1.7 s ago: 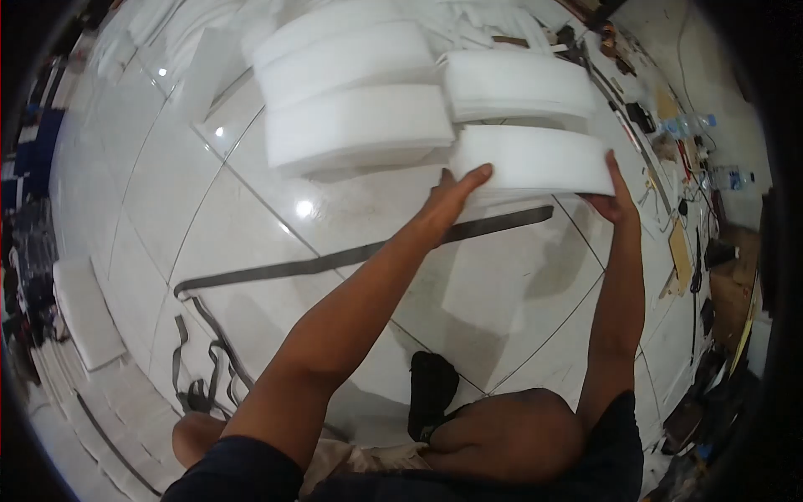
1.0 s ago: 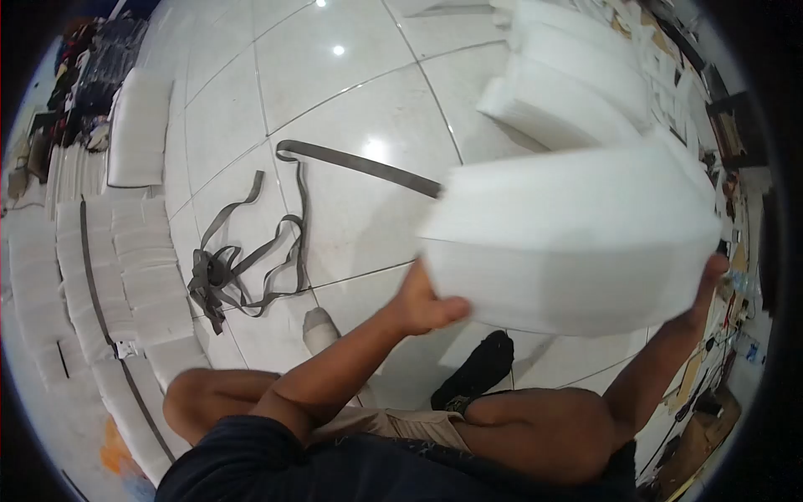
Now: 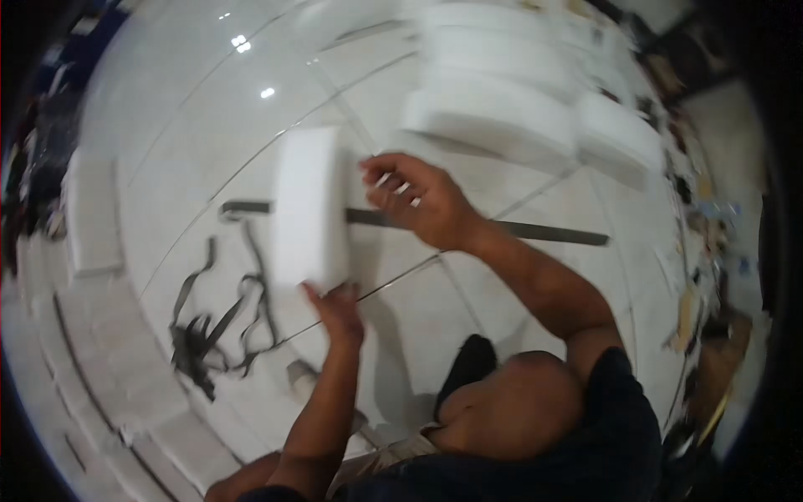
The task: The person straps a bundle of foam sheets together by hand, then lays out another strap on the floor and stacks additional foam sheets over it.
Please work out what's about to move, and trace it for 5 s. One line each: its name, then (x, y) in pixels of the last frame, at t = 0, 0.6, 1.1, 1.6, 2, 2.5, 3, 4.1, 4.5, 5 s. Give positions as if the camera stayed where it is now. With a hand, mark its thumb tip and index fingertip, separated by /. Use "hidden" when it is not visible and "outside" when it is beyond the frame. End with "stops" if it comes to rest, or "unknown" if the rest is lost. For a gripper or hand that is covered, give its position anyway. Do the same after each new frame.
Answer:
uneven white foam sheet stack: (620, 138) (620, 138) (626, 134) (627, 131) (628, 125) (623, 136) (625, 150) (614, 159) (619, 161) (661, 221)
left hand: (302, 287)/(317, 273) (610, 188)/(611, 161) (611, 147)/(618, 124) (609, 146)/(617, 123) (614, 150)/(626, 121) (620, 102)/(615, 73) (638, 136)/(623, 89) (627, 149)/(597, 106) (639, 158)/(612, 119) (682, 211)/(650, 156)
right hand: (381, 185)/(373, 163) (684, 170)/(659, 173) (671, 153)/(636, 157) (658, 168)/(632, 163) (639, 132)/(635, 154) (645, 149)/(629, 147) (639, 170)/(628, 167) (646, 181)/(628, 172) (646, 184)/(626, 174) (678, 235)/(661, 210)

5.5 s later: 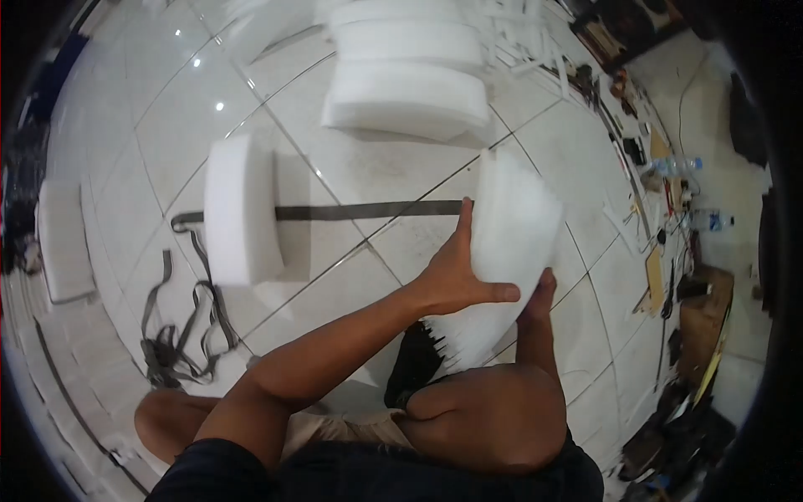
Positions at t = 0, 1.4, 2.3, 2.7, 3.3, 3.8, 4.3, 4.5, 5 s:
white foam sheet stack: (243, 210) (243, 210) (243, 210) (243, 210) (243, 210) (231, 212) (225, 214) (208, 217) (208, 217)
uneven white foam sheet stack: (508, 251) (453, 246) (362, 262) (350, 268) (308, 223) (292, 205) (298, 202) (289, 202) (304, 198)
left hand: (520, 294)/(465, 204) (415, 306)/(385, 231) (337, 247)/(331, 236) (316, 245)/(328, 242) (258, 187)/(273, 198) (200, 204)/(196, 198) (208, 213)/(195, 207) (260, 210)/(244, 198) (301, 193)/(256, 195)
right hand: (550, 270)/(510, 244) (485, 283)/(471, 243) (388, 261)/(385, 239) (372, 247)/(353, 246) (322, 195)/(311, 197) (295, 184)/(319, 166) (305, 186)/(325, 186) (308, 183)/(322, 184) (329, 174)/(326, 183)

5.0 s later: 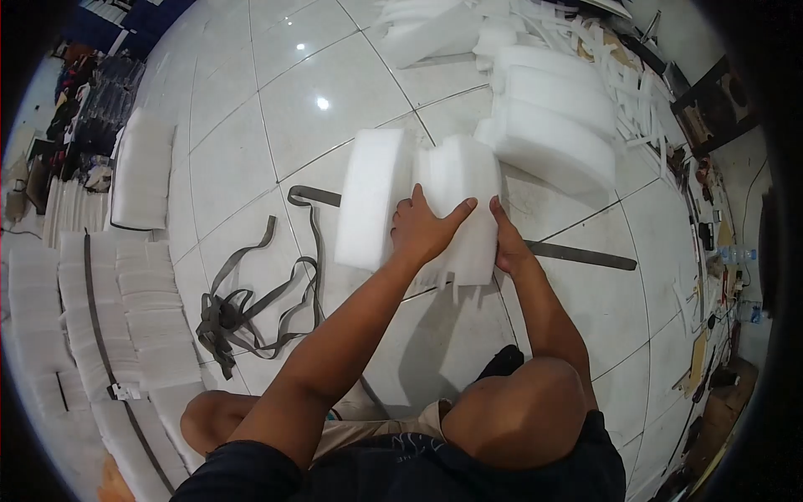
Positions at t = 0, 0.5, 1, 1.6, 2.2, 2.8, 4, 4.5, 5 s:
white foam sheet stack: (373, 196) (373, 196) (373, 196) (361, 204) (402, 201) stops
long gray strap: (320, 196) (320, 196) (320, 196) (320, 196) (320, 196) (320, 196) (354, 190) (501, 233) (501, 233)
left hand: (471, 206)/(412, 193) (467, 203)/(413, 196) (461, 205)/(420, 200) (336, 182)/(331, 196) (376, 189)/(383, 168) (382, 184)/(395, 195) (281, 224)/(278, 225) (344, 82)/(328, 72) (537, 103)/(493, 102)
right hand: (493, 197)/(473, 204) (476, 213)/(469, 204) (480, 205)/(484, 195) (476, 201)/(484, 194) (483, 197)/(483, 195) (498, 188)/(466, 190) (521, 252)/(534, 237) (593, 235)/(596, 229) (636, 159)/(608, 170)

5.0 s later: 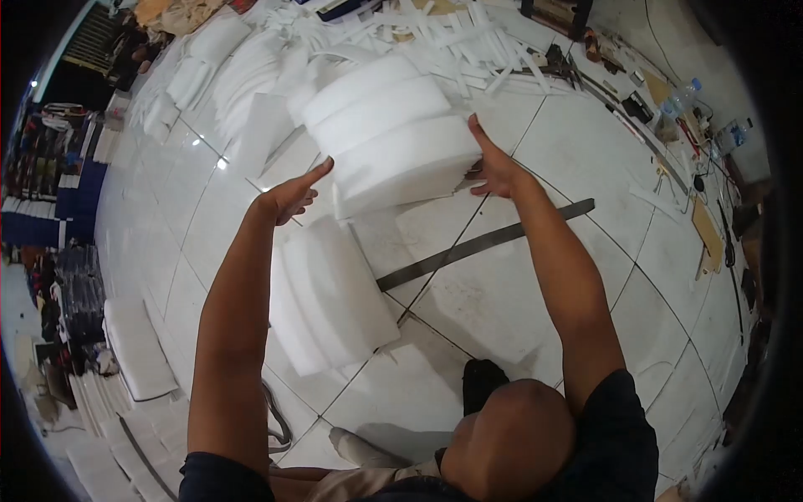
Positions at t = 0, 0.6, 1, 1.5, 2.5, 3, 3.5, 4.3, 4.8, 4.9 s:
uneven white foam sheet stack: (349, 289) (349, 289) (349, 289) (349, 289) (349, 289) (336, 292) (323, 294) stops
white foam sheet stack: (405, 166) (390, 168) (387, 174) (409, 194) (390, 264) (383, 272) (374, 274) stops
white foam sheet stack: (379, 115) (379, 115) (379, 115) (379, 115) (379, 115) (379, 115) (379, 115) (382, 128) (395, 135) (404, 130)
left hand: (327, 161)/(317, 174) (333, 165)/(339, 179) (326, 168)/(333, 179) (238, 240)/(224, 241) (261, 313)/(285, 302) (281, 311)/(301, 304) (263, 154)/(263, 158) (338, 137)/(331, 154) (348, 134)/(331, 149) (342, 129)/(318, 138)
right hand: (473, 119)/(470, 142) (453, 141)/(445, 158) (442, 151)/(434, 161) (475, 200)/(461, 199) (468, 266)/(460, 252) (367, 258)/(390, 232) (450, 90)/(455, 114) (430, 83)/(428, 96) (442, 110)/(440, 115) (471, 109)/(461, 111)

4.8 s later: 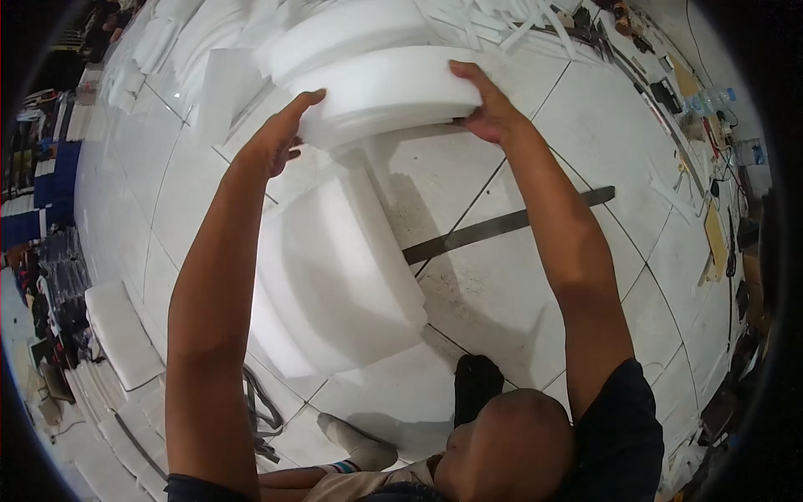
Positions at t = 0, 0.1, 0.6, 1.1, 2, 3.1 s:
white foam sheet stack: (386, 93) (401, 88) (195, 324) (165, 383) (230, 329) (238, 320)
left hand: (322, 93)/(303, 110) (312, 89)/(284, 99) (107, 435)/(137, 286) (143, 439)/(151, 377) (193, 363)/(219, 328) (210, 350)/(234, 333)
right hand: (453, 66)/(446, 70) (498, 70)/(476, 68) (307, 400)/(308, 288) (293, 480)/(267, 384) (324, 386)/(319, 349) (355, 20)/(378, 57)

